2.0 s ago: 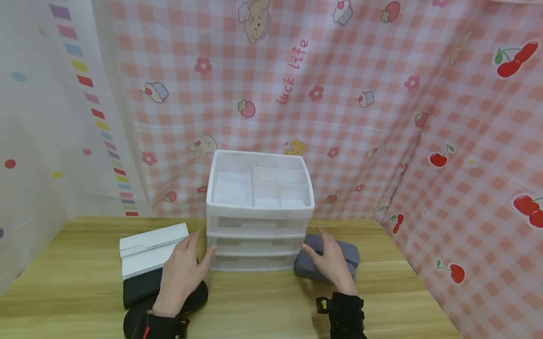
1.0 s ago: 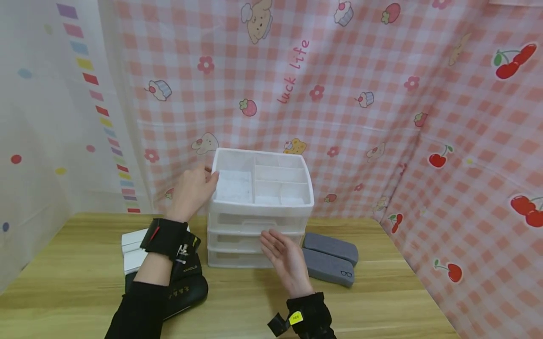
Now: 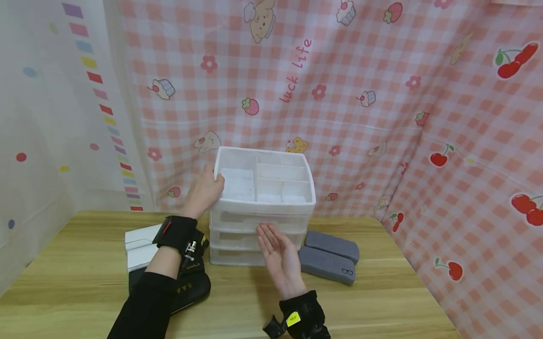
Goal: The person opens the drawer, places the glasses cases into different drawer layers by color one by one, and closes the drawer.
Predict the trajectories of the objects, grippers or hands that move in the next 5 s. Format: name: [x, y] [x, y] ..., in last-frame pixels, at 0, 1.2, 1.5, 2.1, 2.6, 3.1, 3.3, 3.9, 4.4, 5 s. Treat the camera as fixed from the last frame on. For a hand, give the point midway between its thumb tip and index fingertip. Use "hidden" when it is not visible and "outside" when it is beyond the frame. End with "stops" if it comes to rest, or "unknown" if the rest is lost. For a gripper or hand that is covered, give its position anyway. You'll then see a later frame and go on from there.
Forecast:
clear plastic drawer: [260, 223] [262, 238] [262, 240] [262, 247] [262, 251] stops
right hand: [272, 224] [273, 247] [273, 251] [274, 267] [275, 274] [267, 289] [292, 265] [325, 243] [321, 261] [330, 257]

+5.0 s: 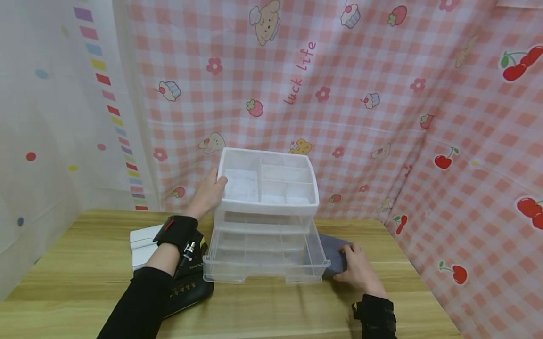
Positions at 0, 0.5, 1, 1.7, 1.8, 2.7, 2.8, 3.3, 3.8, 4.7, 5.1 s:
gray glasses case: [333, 257] [353, 229] [331, 204] [278, 228] [272, 230] [257, 232] [257, 231] [258, 225] stops
right hand: [333, 259] [355, 231] [336, 208] [284, 229] [278, 231] [265, 236] [264, 234] [265, 224] [272, 226] [326, 214] [323, 235]

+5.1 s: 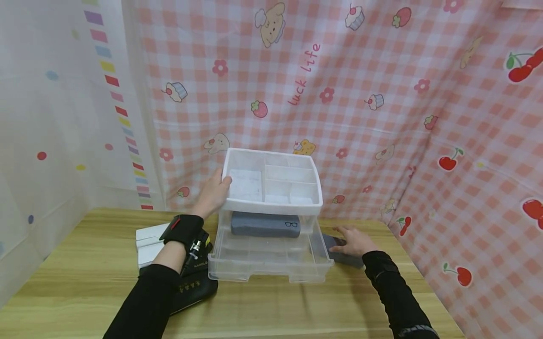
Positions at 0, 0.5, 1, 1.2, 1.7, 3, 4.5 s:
gray glasses case: [339, 250] [340, 249] [341, 239] [346, 232] [356, 205] [274, 224] [264, 246]
right hand: [327, 235] [327, 243] [332, 233] [336, 224] [349, 200] [272, 223] [260, 244]

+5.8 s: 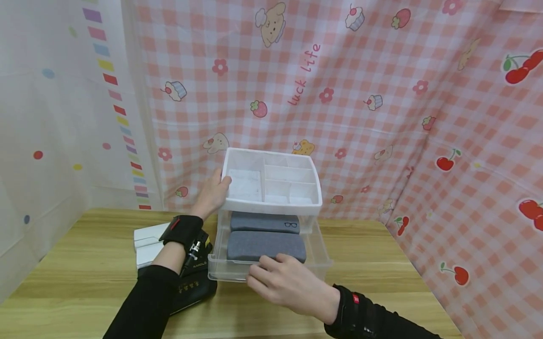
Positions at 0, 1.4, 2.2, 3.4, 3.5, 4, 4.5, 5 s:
clear plastic drawer: [269, 251] [268, 231] [267, 223] stops
left hand: [229, 174] [230, 175] [229, 174] [229, 174] [228, 175] [226, 182] [246, 229] [264, 240]
right hand: [253, 274] [257, 232] [258, 221] [305, 177] [304, 179] [307, 187] stops

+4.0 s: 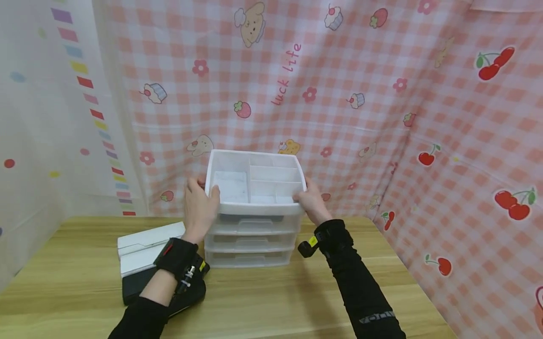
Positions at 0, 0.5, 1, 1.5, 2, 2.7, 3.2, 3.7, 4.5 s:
clear plastic drawer: [251, 243] [251, 243] [251, 243] [251, 242] [251, 247] [252, 258] [253, 268] stops
left hand: [211, 184] [232, 231] [251, 241] [250, 233] [251, 241] [252, 259] [252, 275] [260, 284] [222, 255]

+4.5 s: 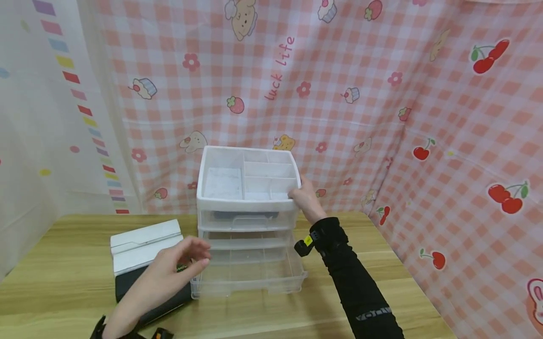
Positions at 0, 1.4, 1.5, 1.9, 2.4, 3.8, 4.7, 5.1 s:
black oval glasses case with gold lettering: [164, 306] [157, 301] [155, 297] [145, 283] [143, 251] [235, 245] [239, 256] [237, 252]
left hand: [215, 253] [170, 290] unknown

